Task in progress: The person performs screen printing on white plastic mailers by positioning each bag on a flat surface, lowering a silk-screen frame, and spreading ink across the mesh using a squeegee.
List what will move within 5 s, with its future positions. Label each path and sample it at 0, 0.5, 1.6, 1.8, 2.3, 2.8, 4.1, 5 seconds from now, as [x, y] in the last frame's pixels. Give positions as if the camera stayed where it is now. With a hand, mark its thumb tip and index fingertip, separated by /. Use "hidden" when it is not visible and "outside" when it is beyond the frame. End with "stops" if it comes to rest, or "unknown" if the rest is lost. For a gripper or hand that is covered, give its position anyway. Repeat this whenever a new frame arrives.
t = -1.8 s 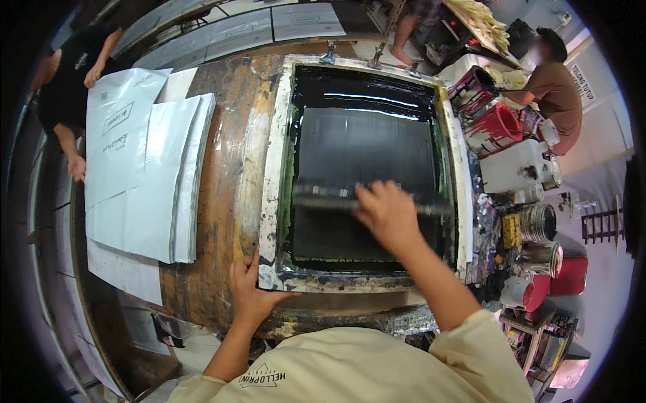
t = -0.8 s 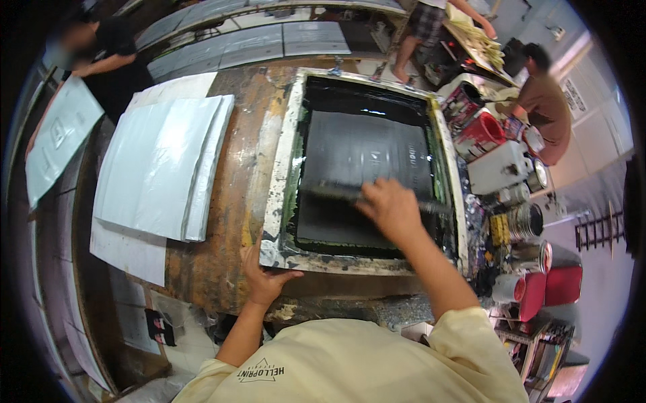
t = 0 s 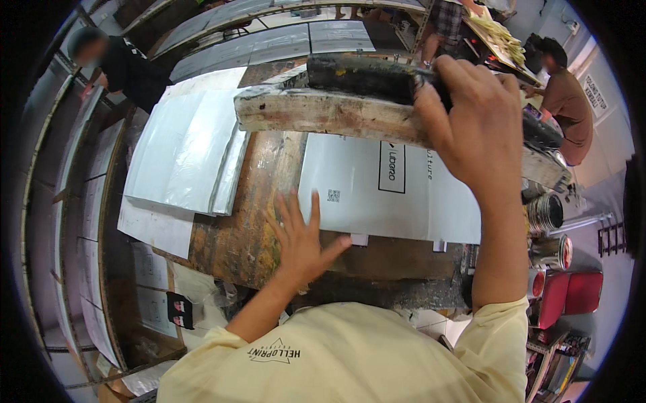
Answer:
black squeegee: [434, 93] [416, 26] [413, 72] [419, 120] [388, 235] [393, 119] [432, 171] [434, 63]
wooden silk-screen frame: [394, 116] [385, 55] [384, 100] [393, 127] [385, 160] [381, 158] [415, 136] [398, 81]
white plastic mailer: [389, 183] [393, 150] [210, 177] [196, 174] [196, 174] [196, 174] [196, 174] hidden
white plastic mailer: hidden hidden [322, 210] [322, 210] [322, 210] [322, 210] [322, 210] [398, 158]
left hand: [346, 238]/[310, 194] [361, 208]/[339, 175] [151, 135]/[136, 121] [291, 183]/[263, 121] [318, 249]/[292, 213] [315, 259]/[286, 217] [312, 200]/[270, 160] [345, 191]/[337, 164]
right hand: [418, 87]/[446, 89] [425, 27]/[444, 23] [435, 77]/[453, 47] [411, 129]/[439, 74] [376, 250]/[380, 228] [378, 127]/[384, 117] [399, 176]/[419, 167] [422, 58]/[444, 63]

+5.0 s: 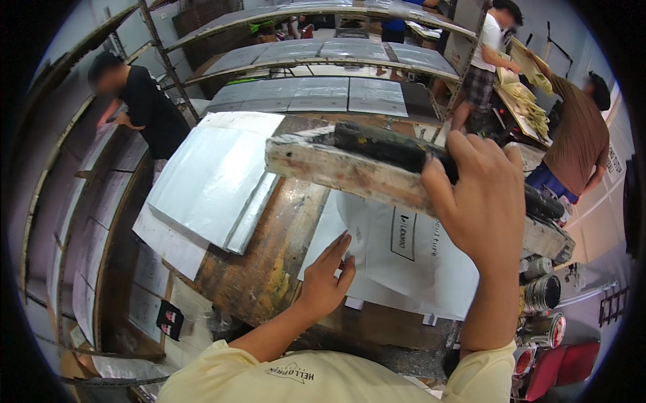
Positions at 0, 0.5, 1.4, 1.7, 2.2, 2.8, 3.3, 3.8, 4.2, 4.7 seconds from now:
black squeegee: [444, 164] [434, 136] [455, 175] [409, 272] [384, 294] [415, 168] [400, 263] [424, 263] [457, 196] [465, 148]
wooden silk-screen frame: [409, 179] [388, 157] [424, 190] [401, 228] [391, 231] [390, 223] [391, 227] [416, 227] [426, 200] [427, 167]
white plastic mailer: [396, 247] [301, 231] [223, 199] [223, 199] [223, 199] [223, 199] [223, 199] [223, 199] hidden hidden
white plastic mailer: hidden [403, 260] [403, 260] [403, 260] [403, 260] [403, 260] [403, 260] [403, 260] [403, 260] [404, 246]
left hand: [350, 259]/[348, 234] [214, 212]/[211, 184] [365, 293]/[362, 259] [319, 276]/[305, 233] [315, 306]/[302, 268] [317, 315]/[294, 261] [320, 306]/[296, 258] [314, 255]/[300, 222] [346, 309]/[321, 271] [353, 267]/[345, 246]
right hand: [433, 161]/[454, 164] [457, 145]/[471, 136] [422, 167]/[447, 159] [386, 279]/[400, 260] [372, 308]/[376, 284] [406, 170]/[415, 167] [383, 268]/[396, 259] [403, 264]/[424, 252] [422, 190]/[453, 189] [448, 144]/[470, 138]

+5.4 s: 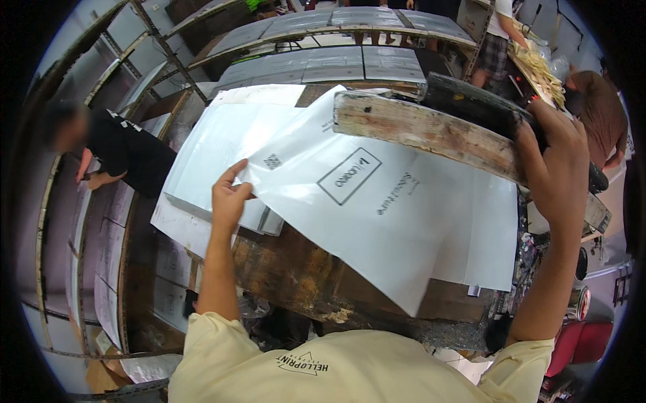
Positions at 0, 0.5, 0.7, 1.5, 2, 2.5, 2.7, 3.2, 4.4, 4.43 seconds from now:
black squeegee: [510, 123] [524, 126] [532, 128] [454, 255] [433, 250] [450, 135] [449, 151] [437, 268] hidden hidden
wooden silk-screen frame: [464, 136] [476, 141] [497, 150] [448, 204] [435, 205] [432, 202] [431, 203] [439, 204] [465, 130] [466, 134]
white plastic mailer: [358, 191] [264, 177] [229, 168] [229, 168] [229, 168] [229, 168] [229, 168] [229, 168] hidden hidden
left hand: [249, 184]/[245, 160] [196, 139]/[180, 126] [409, 285]/[414, 227] [366, 267]/[345, 237] [355, 289]/[335, 254] [359, 294]/[336, 255] [363, 292]/[336, 239] [363, 276]/[340, 234] [387, 289]/[359, 248] [386, 285]/[357, 242]
right hand: [523, 126]/[533, 109] [514, 120]/[527, 103] [518, 115]/[535, 136] [436, 262]/[447, 248] [420, 264]/[425, 239] [440, 135]/[445, 127] [437, 149]/[447, 145] [420, 274]/[435, 263] [512, 102]/[524, 84] [511, 106]/[524, 86]

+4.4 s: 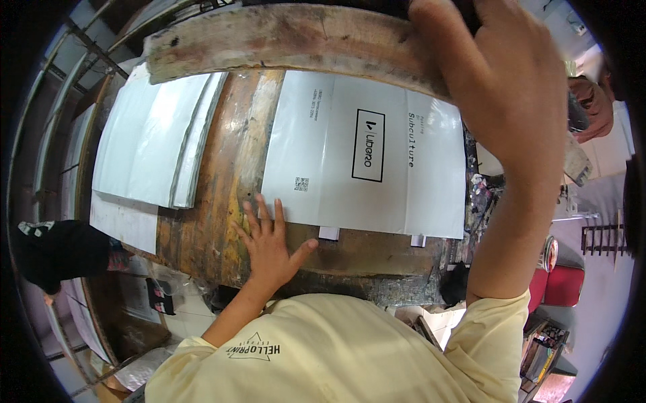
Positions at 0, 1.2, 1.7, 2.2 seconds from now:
black squeegee: hidden [369, 115] [372, 89] [379, 212]
wooden silk-screen frame: [348, 45] [360, 143] [356, 139] [363, 147]
left hand: [313, 242]/[273, 200] [280, 258]/[253, 210] [286, 248]/[251, 196] [266, 215]/[242, 181]
right hand: outside [357, 125]/[361, 107] [366, 91]/[377, 88] [361, 220]/[377, 205]

